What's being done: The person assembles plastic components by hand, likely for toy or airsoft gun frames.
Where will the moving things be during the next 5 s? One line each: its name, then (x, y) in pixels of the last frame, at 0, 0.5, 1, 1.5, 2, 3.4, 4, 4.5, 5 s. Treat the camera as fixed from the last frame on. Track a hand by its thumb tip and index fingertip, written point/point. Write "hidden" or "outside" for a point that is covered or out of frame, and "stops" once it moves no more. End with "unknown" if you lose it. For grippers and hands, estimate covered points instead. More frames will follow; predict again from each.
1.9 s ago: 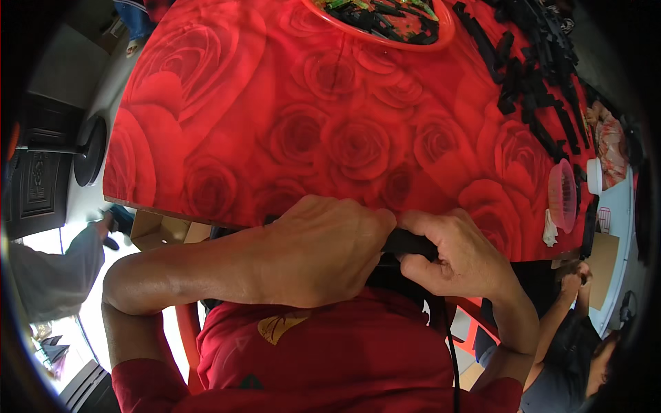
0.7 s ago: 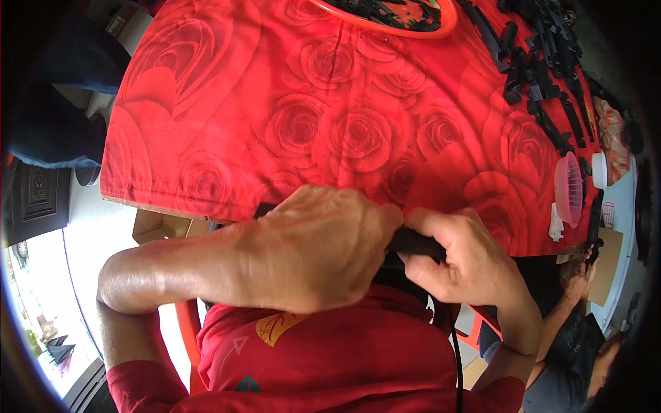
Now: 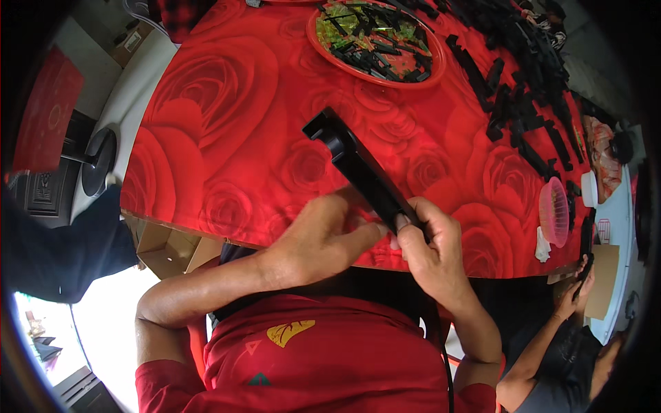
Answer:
long black plastic frame: (367, 178) (383, 162) (384, 172) (388, 171) (390, 173) (389, 245) (392, 229) (397, 236) (399, 251)
left hand: (377, 230)/(378, 216) (389, 209)/(388, 195) (370, 192)/(375, 167) (376, 192)/(377, 172) (381, 197)/(380, 177) (371, 255)/(375, 244) (386, 242)/(383, 236) (380, 252)/(382, 238) (371, 270)/(377, 247)
right hand: (398, 225)/(394, 226) (397, 214)/(397, 209) (403, 220)/(400, 219) (401, 220)/(397, 215) (401, 222)/(397, 218) (407, 261)/(414, 253) (441, 237)/(432, 221) (429, 248)/(429, 243) (414, 263)/(432, 248)

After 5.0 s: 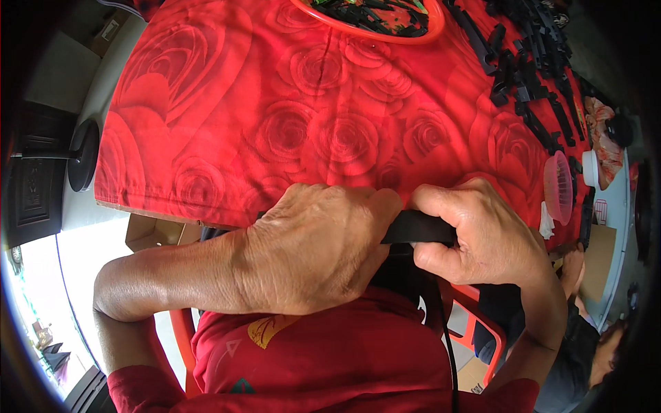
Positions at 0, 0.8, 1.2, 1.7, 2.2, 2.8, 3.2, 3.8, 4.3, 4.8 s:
long black plastic frame: (398, 227) (387, 163) (372, 173) (376, 165) stops
left hand: (365, 251)/(371, 223) (382, 202)/(366, 194) (369, 210)/(362, 155) (371, 261)/(375, 181) (375, 247)/(365, 199) (377, 238)/(379, 183) (377, 239)/(375, 190) (382, 233)/(380, 167) (382, 235)/(380, 173) (390, 268)/(378, 178)
right hand: (416, 242)/(436, 224) (422, 185)/(418, 162) (408, 158)/(405, 146) (403, 150)/(411, 154) (399, 154)/(403, 154) (398, 157)/(399, 148) (397, 157)/(399, 146) (404, 151)/(406, 141) (401, 158)/(403, 142) (403, 161)/(402, 142)

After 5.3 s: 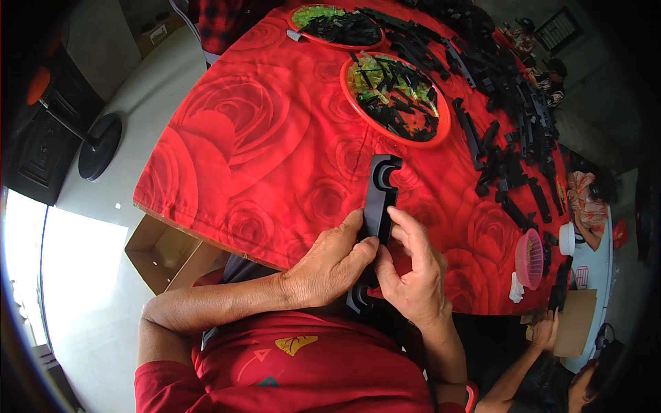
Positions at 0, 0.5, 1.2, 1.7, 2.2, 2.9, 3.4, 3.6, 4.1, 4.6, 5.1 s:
long black plastic frame: (376, 225) (363, 192) (397, 259) (395, 260) (395, 255) (391, 231) (386, 242) (386, 242) (383, 239) (375, 259) (320, 209)
left hand: (374, 238)/(371, 211) (355, 203)/(356, 214) (385, 276)/(382, 265) (383, 275)/(383, 265) (376, 274)/(387, 254) (364, 265)/(391, 242) (349, 264)/(363, 247) (348, 263)/(366, 247) (355, 269)/(381, 246) (348, 278)/(379, 250) (303, 238)/(321, 212)
right hand: (381, 246)/(395, 206) (380, 236)/(390, 206) (428, 240)/(440, 196) (430, 238)/(439, 197) (438, 223)/(434, 193) (396, 219)/(398, 204) (394, 218)/(410, 201) (395, 216)/(411, 201) (394, 222)/(406, 205) (394, 222)/(406, 205) (386, 230)/(395, 209)

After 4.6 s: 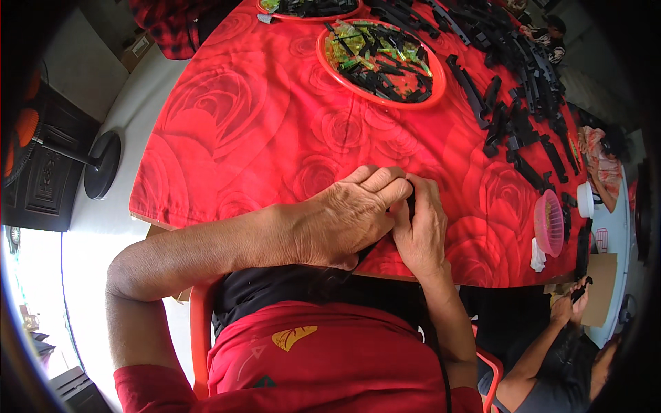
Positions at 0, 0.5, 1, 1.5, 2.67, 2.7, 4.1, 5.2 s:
long black plastic frame: (380, 235) (313, 188) (188, 154) (189, 153) (168, 152) stops
long black plastic frame: (469, 89) (469, 89) (469, 89) (476, 98) (393, 179) (393, 179) (379, 205) (372, 235)
small green plastic piece: hidden hidden hidden hidden hidden hidden (365, 69) (394, 237)
left hand: (352, 259)/(381, 226) (296, 222)/(311, 192) (168, 166)/(193, 136) (190, 171)/(188, 132) (225, 246)/(222, 229) (223, 247)/(221, 234) (348, 220)/(365, 172) (329, 246)/(356, 214)
right hand: (396, 193)/(407, 173) (387, 203)/(395, 180) (474, 116)/(483, 107) (482, 122)/(493, 112) (394, 277)/(394, 266) (394, 277)/(393, 267) (371, 69)/(372, 61) (411, 247)/(394, 227)

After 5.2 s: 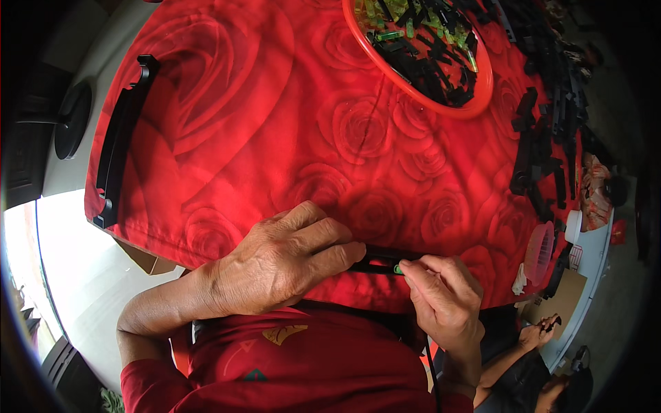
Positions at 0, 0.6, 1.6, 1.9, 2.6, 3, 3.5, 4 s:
long black plastic frame: (372, 259) (374, 262) (374, 266) (374, 267) (371, 270) (369, 272) (374, 275) (369, 272)
small green plastic piece: (398, 269) (385, 266) hidden hidden hidden hidden hidden hidden
left hand: (323, 273)/(362, 248) (329, 273)/(362, 247) (321, 296)/(363, 272) (324, 292)/(363, 272) (328, 298)/(366, 279) (330, 297)/(362, 281) (330, 300)/(363, 287) (327, 302)/(363, 282)
right hand: (412, 279)/(401, 266) (399, 278)/(393, 258) (408, 288)/(408, 270) (404, 282)/(402, 268) (401, 283)/(398, 273) (399, 287)/(395, 278) (398, 286)/(393, 276) (392, 287)/(384, 276)

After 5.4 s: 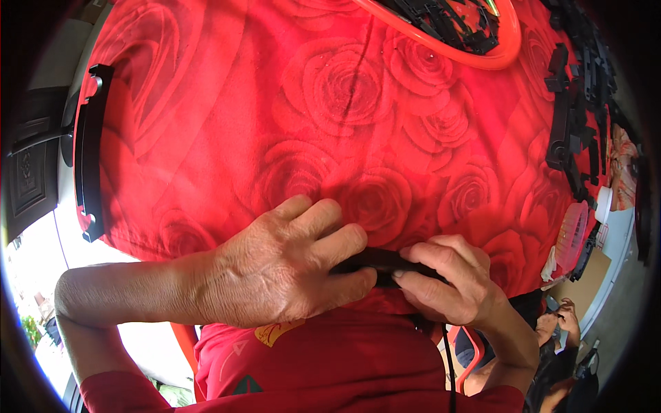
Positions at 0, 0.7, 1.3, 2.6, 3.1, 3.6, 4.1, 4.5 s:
left hand: (325, 299)/(360, 278) (318, 289)/(357, 279) (321, 304)/(361, 292) (321, 296)/(357, 283) (327, 287)/(364, 282) (336, 282)/(348, 261) (333, 288)/(373, 275) (326, 287)/(371, 268)
right hand: (407, 281)/(405, 271) (410, 278)/(409, 269) (406, 292)/(399, 283) (406, 283)/(399, 274) (406, 283)/(406, 274) (425, 277)/(434, 281) (413, 274)/(405, 266) (410, 274)/(404, 265)

